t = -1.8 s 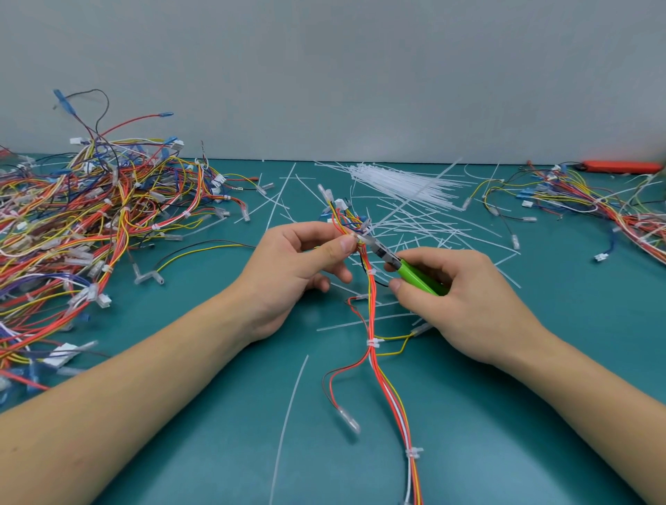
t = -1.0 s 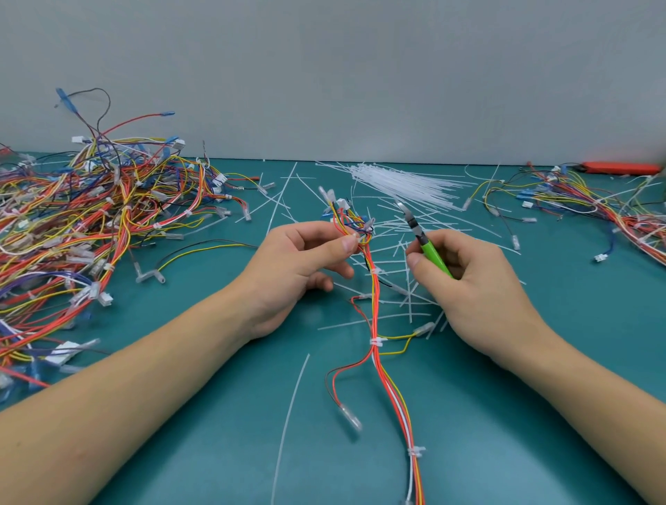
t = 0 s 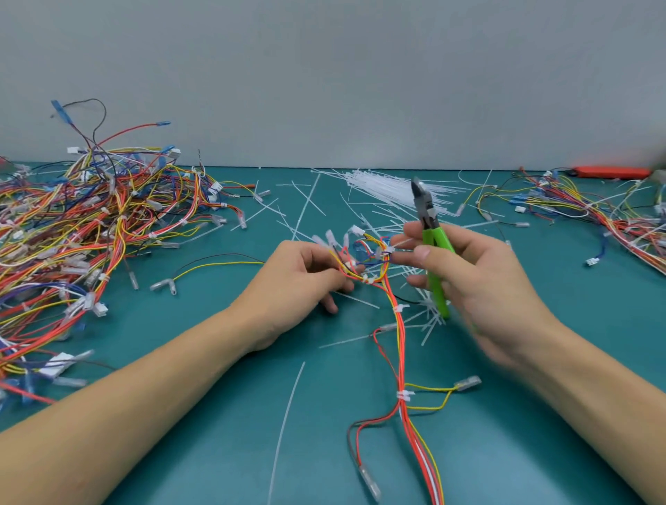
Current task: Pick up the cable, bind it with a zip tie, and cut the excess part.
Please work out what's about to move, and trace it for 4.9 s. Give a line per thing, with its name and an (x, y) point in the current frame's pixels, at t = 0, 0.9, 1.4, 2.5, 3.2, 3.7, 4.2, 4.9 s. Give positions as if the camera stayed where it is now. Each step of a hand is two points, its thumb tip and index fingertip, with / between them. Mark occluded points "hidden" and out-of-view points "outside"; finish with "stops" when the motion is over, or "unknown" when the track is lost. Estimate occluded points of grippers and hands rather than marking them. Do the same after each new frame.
multicolored wire harness: (403, 395) (392, 412) (383, 389) (390, 391) (404, 401) (431, 421) (446, 384) (447, 378)
green-handled wire cutters: (437, 242) (411, 263) (408, 280) (404, 283) (411, 272) (402, 286) (445, 239) (441, 256)
left hand: (345, 278)/(357, 277) (356, 251)/(350, 248) (345, 254)/(328, 240) (347, 257)/(331, 246) (357, 268)/(342, 260) (359, 268)/(370, 279) (308, 249)/(312, 264) (308, 214)/(318, 214)
right hand: (416, 254)/(406, 233) (387, 274)/(381, 252) (386, 287)/(386, 283) (388, 284)/(387, 288) (391, 275)/(385, 273) (374, 299)/(375, 280) (415, 253)/(416, 230) (411, 259)/(415, 243)

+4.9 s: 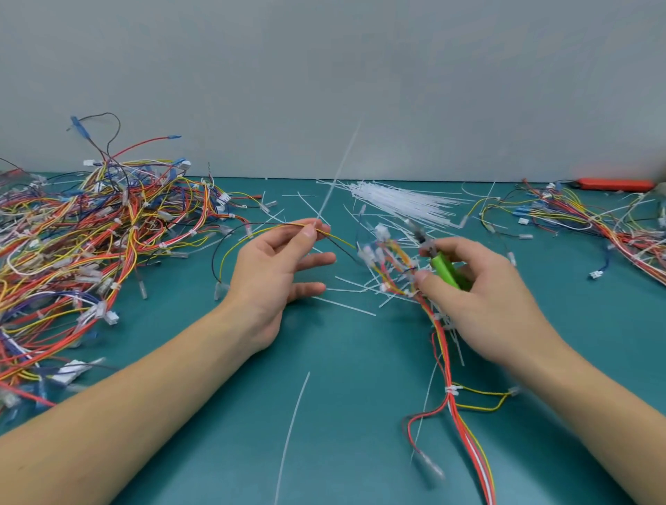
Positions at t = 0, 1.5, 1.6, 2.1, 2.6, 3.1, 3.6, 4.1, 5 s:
multicolored wire harness: (451, 390) (462, 420) (465, 422) (465, 421) (451, 419) (447, 418) stops
green-handled wire cutters: (444, 269) (407, 291) (408, 290) (444, 258) (412, 289) (406, 294) (406, 293) (475, 266) (453, 274)
left hand: (314, 226)/(324, 227) (353, 257)/(355, 254) (353, 256)/(355, 255) (348, 255)/(354, 254) (348, 256)/(350, 257) (353, 257)/(354, 257) (353, 258)/(354, 260) (322, 237)/(322, 241) (359, 283)/(371, 282)
right hand: (415, 271)/(419, 255) (383, 293)/(371, 281) (384, 292)/(370, 279) (420, 258)/(416, 251) (388, 296)/(384, 280) (382, 300)/(378, 290) (381, 293)/(376, 294) (465, 232)/(442, 245) (430, 261)/(415, 251)

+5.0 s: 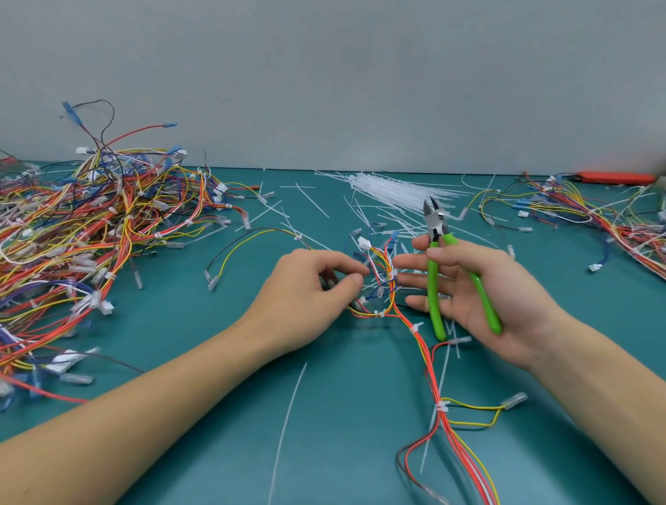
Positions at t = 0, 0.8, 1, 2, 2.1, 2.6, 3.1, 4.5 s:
multicolored wire harness: (441, 406) (437, 406) (437, 406) (413, 384) (412, 376) (420, 368) (442, 333) (408, 378)
green-handled wire cutters: (452, 266) (453, 267) (453, 260) (451, 258) (454, 257) (417, 290) (454, 256) (409, 292)
left hand: (356, 274)/(369, 273) (328, 251)/(337, 247) (357, 247)/(358, 263) (355, 247)/(348, 240) (345, 240)/(346, 240) (329, 230)/(345, 236) (274, 253)/(291, 224) (329, 214)/(360, 258)
right hand: (429, 252)/(413, 242) (431, 250)/(408, 241) (432, 250)/(415, 233) (434, 254)/(409, 233) (433, 259)/(414, 240) (387, 310)/(383, 293) (415, 276)/(417, 244) (374, 306)/(372, 287)

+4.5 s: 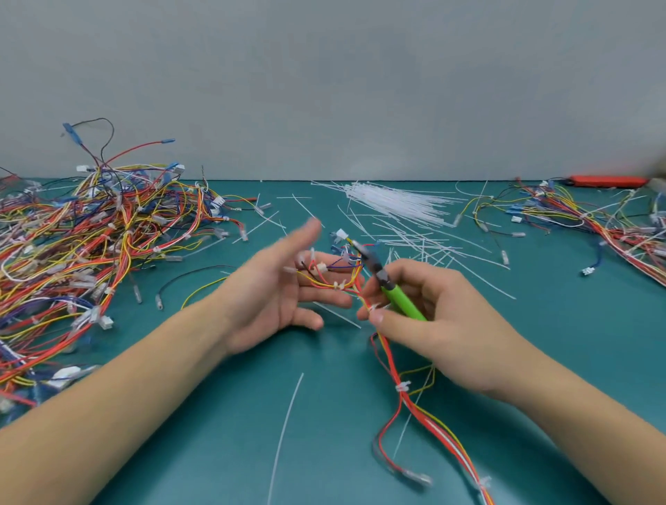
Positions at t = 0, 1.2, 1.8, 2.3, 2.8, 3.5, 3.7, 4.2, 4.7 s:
multicolored wire harness: (402, 386) (412, 317) (352, 299) (365, 285) (365, 286) (334, 248) (343, 229) stops
green-handled wire cutters: (402, 301) (440, 270) (415, 284) (409, 291) (411, 280) (427, 279) (436, 282) stops
left hand: (322, 226)/(354, 269) (346, 267)/(368, 273) (341, 248)/(344, 246) (348, 260)/(349, 246) (372, 278)/(372, 286) (357, 259)/(360, 263) (396, 308)/(397, 306) (416, 372)/(423, 368) (383, 286)/(389, 292)
right hand: (367, 316)/(365, 297) (405, 277)/(406, 253) (374, 291)/(384, 275) (372, 308)/(379, 285) (375, 290)/(380, 271) (387, 289)/(394, 270) (398, 274)/(404, 256) (399, 276)/(412, 262) (402, 271)/(403, 267)

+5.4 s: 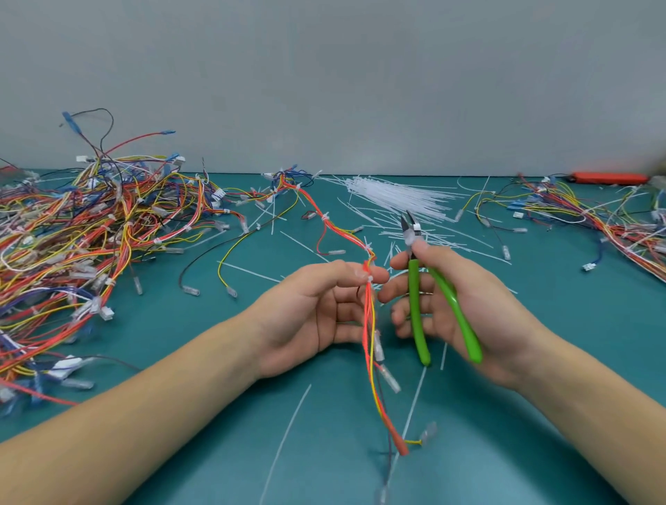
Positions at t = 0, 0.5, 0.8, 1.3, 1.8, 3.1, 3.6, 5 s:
multicolored wire harness: (328, 222) (361, 226) (353, 222) (335, 253) (341, 279) (360, 298) (370, 310) (369, 292)
green-handled wire cutters: (429, 281) (443, 280) (438, 271) (435, 271) (489, 257) (528, 318) stops
left hand: (368, 277)/(392, 280) (391, 346)/(424, 343) (382, 283)/(378, 290) (331, 241)/(329, 232) (339, 258)/(337, 229) (368, 291)/(388, 228) (375, 295)/(411, 242) (374, 297)/(381, 279)
right hand: (406, 243)/(389, 267) (408, 269)/(411, 257) (401, 282)/(397, 252) (398, 287)/(395, 263) (456, 251)/(466, 246) (437, 229)/(425, 231) (436, 227)/(407, 221) (434, 249)/(433, 235)

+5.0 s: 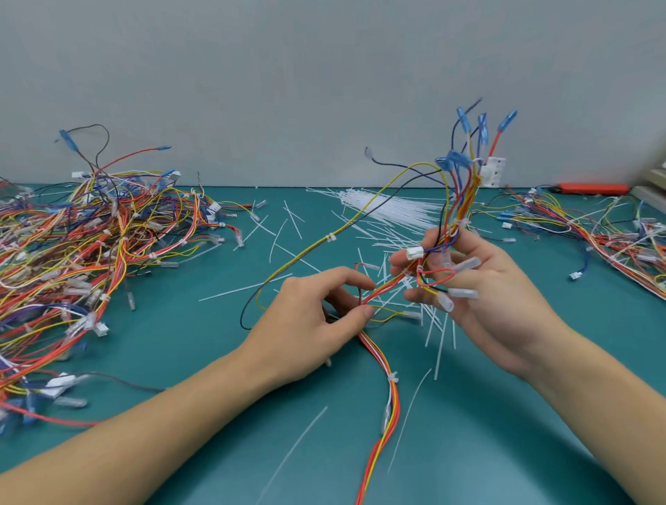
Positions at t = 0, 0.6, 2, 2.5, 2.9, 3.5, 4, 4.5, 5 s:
multicolored wire harness: (363, 304) (375, 301) (409, 262) (387, 285) (385, 281) (383, 278) (407, 269) (403, 280) (406, 256)
left hand: (368, 309)/(375, 291) (368, 303)/(376, 293) (396, 398)/(397, 363) (354, 255)/(382, 271) (351, 254)/(371, 246) (336, 287)/(364, 259) (368, 314)/(373, 294) (377, 311)/(383, 312) (361, 290)/(361, 285)
right hand: (425, 262)/(424, 248) (440, 250)/(446, 233) (495, 214)/(493, 211) (437, 240)/(433, 233) (435, 240)/(429, 233) (437, 240)/(423, 228) (489, 236)/(484, 241) (440, 257)/(418, 264) (467, 248)/(446, 249)

